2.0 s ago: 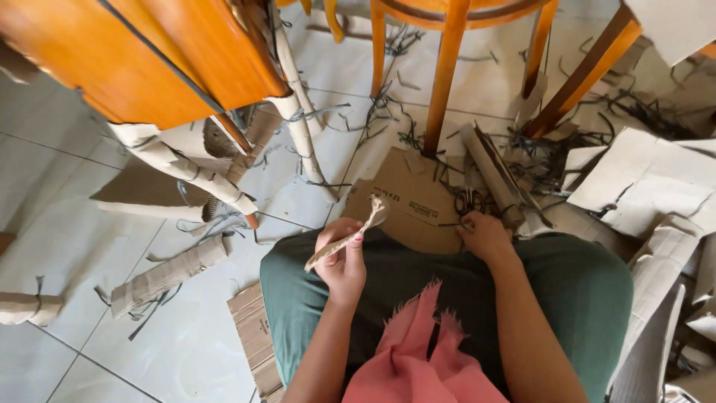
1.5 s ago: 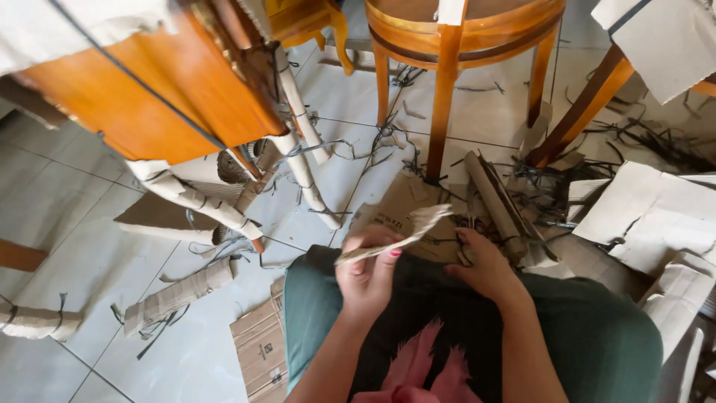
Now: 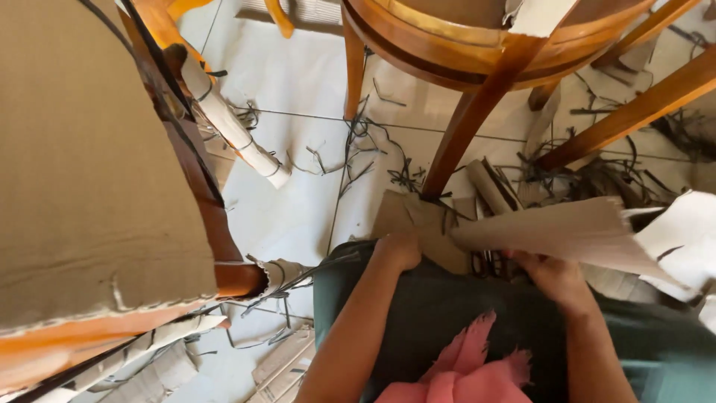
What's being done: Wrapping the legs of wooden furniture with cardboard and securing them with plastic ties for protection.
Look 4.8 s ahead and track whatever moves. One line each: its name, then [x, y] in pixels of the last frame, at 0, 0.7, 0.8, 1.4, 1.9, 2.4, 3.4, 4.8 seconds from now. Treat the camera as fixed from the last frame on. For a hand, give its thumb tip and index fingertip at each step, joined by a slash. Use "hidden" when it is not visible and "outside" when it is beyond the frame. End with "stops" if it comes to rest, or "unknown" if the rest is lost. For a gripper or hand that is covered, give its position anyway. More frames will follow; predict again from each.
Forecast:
corrugated cardboard strip: [554, 233] [434, 252] stops
round wooden chair: [492, 45] [492, 45] [492, 45] [492, 45] [492, 45] outside [490, 9] [488, 64]
left hand: [418, 252]/[414, 250] [384, 194]/[363, 173] [384, 191]/[365, 171] [384, 186]/[378, 171] [427, 179]/[416, 159] [461, 157]/[443, 141] [467, 187]/[451, 167] [468, 176]/[450, 155]
right hand: [496, 241]/[519, 238] [425, 220]/[421, 211] [409, 196]/[407, 189] [408, 187]/[404, 183] [499, 168]/[492, 165] [410, 165]/[419, 140] [428, 195]/[430, 178] [452, 212]/[466, 183]

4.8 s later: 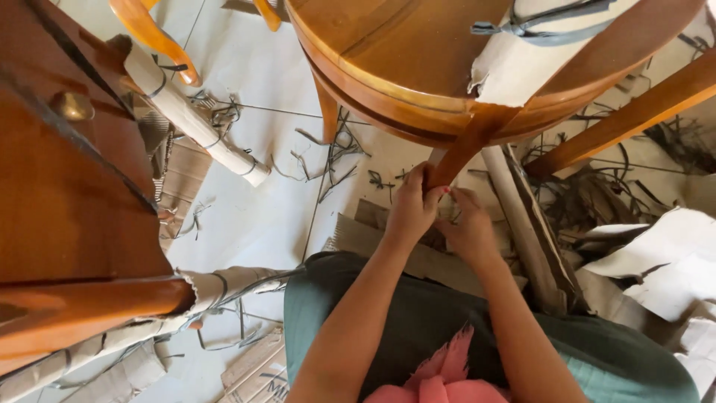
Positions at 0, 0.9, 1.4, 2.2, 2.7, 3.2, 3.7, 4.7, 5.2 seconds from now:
corrugated cardboard strip: [423, 261] [423, 261] [423, 261] [423, 261] [421, 209] [387, 236] [409, 227] [455, 209] [441, 199]
round wooden chair: [459, 67] [460, 3] [464, 33] [449, 86] stops
black plastic tie: hidden hidden hidden hidden [480, 268] [467, 258] [480, 247] [531, 201] [538, 190]
left hand: [446, 184]/[428, 161] [446, 136]/[422, 116] [451, 179]/[427, 154] [428, 259]/[409, 239] [400, 218]/[327, 206] [402, 230]/[379, 187] [316, 184]/[322, 188] [448, 222]/[435, 207] [413, 204]/[423, 211]
right hand: [432, 220]/[447, 190] [427, 165]/[425, 141] [427, 198]/[425, 170] [438, 264]/[437, 257] [471, 250]/[471, 245] [450, 257]/[452, 247] [494, 278]/[499, 269] [506, 203]/[523, 174] [544, 224]/[581, 203]

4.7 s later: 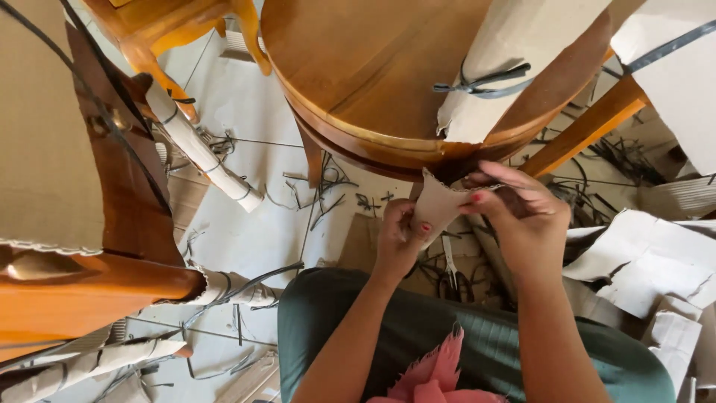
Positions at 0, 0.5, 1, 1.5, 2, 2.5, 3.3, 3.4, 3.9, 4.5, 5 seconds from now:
black plastic tie: [492, 190] [502, 189] [471, 208] hidden hidden hidden [445, 211] [447, 207] [454, 229] [445, 204] [429, 209]
left hand: [429, 223]/[417, 212] [398, 209]/[407, 217] [418, 221]/[413, 214] [419, 210]/[404, 197] [421, 203]/[412, 195] [423, 188]/[399, 180] [432, 199]/[412, 193] [436, 198]/[412, 203] [438, 200]/[403, 233] [438, 200]/[407, 222] [433, 202]/[411, 215]
right hand: [472, 194]/[484, 169] [511, 218]/[538, 196] [461, 220]/[468, 227] [453, 211]/[479, 202] [454, 205]/[454, 203] [453, 184]/[477, 181] [456, 209]/[458, 189] [471, 201]/[467, 188] [515, 246]/[502, 253] [466, 209]/[468, 197] [434, 214]/[444, 180]

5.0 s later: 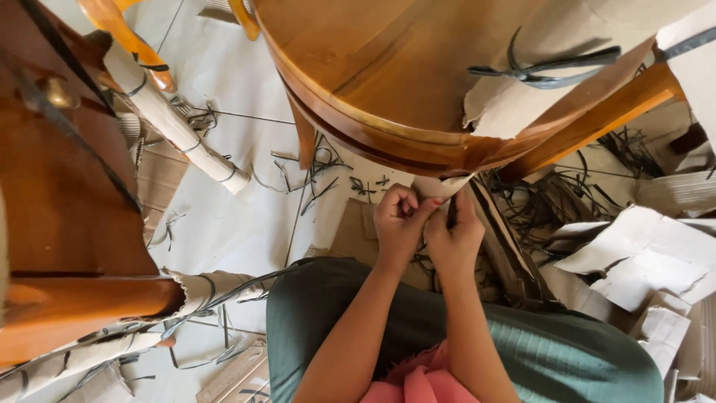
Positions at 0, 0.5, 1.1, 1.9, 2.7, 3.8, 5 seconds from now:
corrugated cardboard strip: [436, 190] [423, 203] [422, 206] [439, 191] [450, 188] [430, 200] [430, 200]
black plastic tie: [436, 204] [402, 187] [385, 177] [466, 225] [451, 208] [444, 202] [437, 200]
left hand: [441, 196]/[415, 209] [424, 184]/[420, 160] [399, 174]/[406, 170] [446, 213]/[447, 215] [444, 199]/[464, 195] [439, 206]/[452, 212] [427, 218]/[438, 214]
right hand: [442, 209]/[454, 173] [422, 197]/[433, 165] [418, 186]/[434, 163] [418, 184]/[440, 176] [451, 222]/[441, 213] [445, 202]/[447, 201] [451, 213]/[453, 205]

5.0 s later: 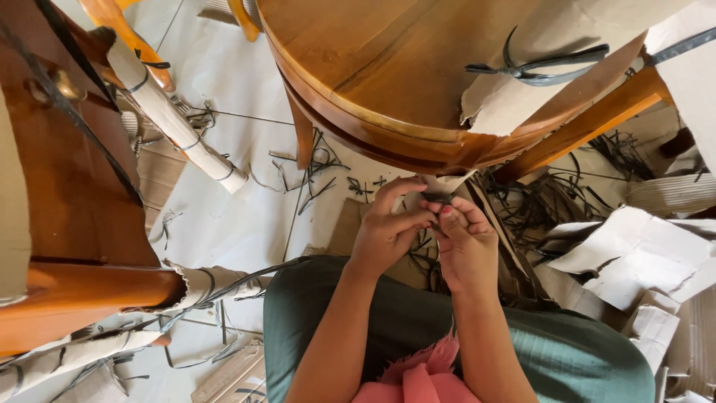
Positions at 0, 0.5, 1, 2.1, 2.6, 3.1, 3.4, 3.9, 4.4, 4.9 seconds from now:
black plastic tie: [434, 198] [406, 183] [434, 192] [425, 190] [438, 188] [422, 188] [422, 187] [427, 196] [427, 184] [424, 185]
left hand: [425, 215]/[435, 211] [396, 176]/[408, 194] [388, 165]/[388, 176] [423, 187]/[425, 188] [422, 180]/[431, 183] [419, 185]/[431, 187] [416, 183]/[426, 183] [409, 188]/[427, 190] [422, 182]/[412, 182] [417, 199]/[399, 153]
right hand: [447, 211]/[450, 203] [421, 206]/[415, 207] [469, 199]/[451, 203] [460, 189]/[445, 197] [445, 213]/[424, 214] [431, 197]/[425, 193] [427, 196]/[423, 194] [424, 198]/[431, 192] [433, 198]/[425, 199] [440, 195]/[423, 194]

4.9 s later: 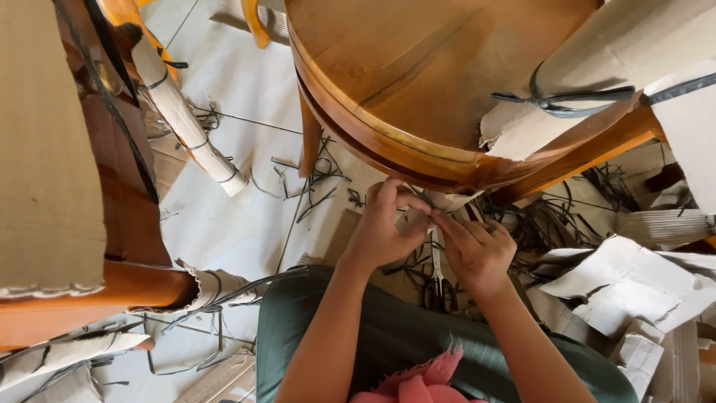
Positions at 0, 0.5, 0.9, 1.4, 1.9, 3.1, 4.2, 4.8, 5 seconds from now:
black plastic tie: [427, 204] [425, 204] [426, 205] [427, 203] [425, 212] [434, 217] stops
black plastic tie: hidden hidden hidden hidden hidden [426, 279] [442, 274] [420, 261] [385, 238]
left hand: [423, 218]/[410, 172] [420, 217]/[408, 213] [421, 210]/[406, 202] [420, 213]/[410, 194] [406, 215]/[403, 212] [419, 290]/[415, 282] [446, 266]/[450, 262] [396, 226]/[398, 236] [382, 236]/[374, 229]
right hand: [446, 215]/[430, 213] [441, 214]/[434, 209] [431, 217]/[425, 219] [436, 213]/[426, 212] [442, 221]/[439, 218] [433, 285]/[436, 281] [432, 286]/[431, 277] [454, 285]/[453, 280] [480, 285]/[482, 283]

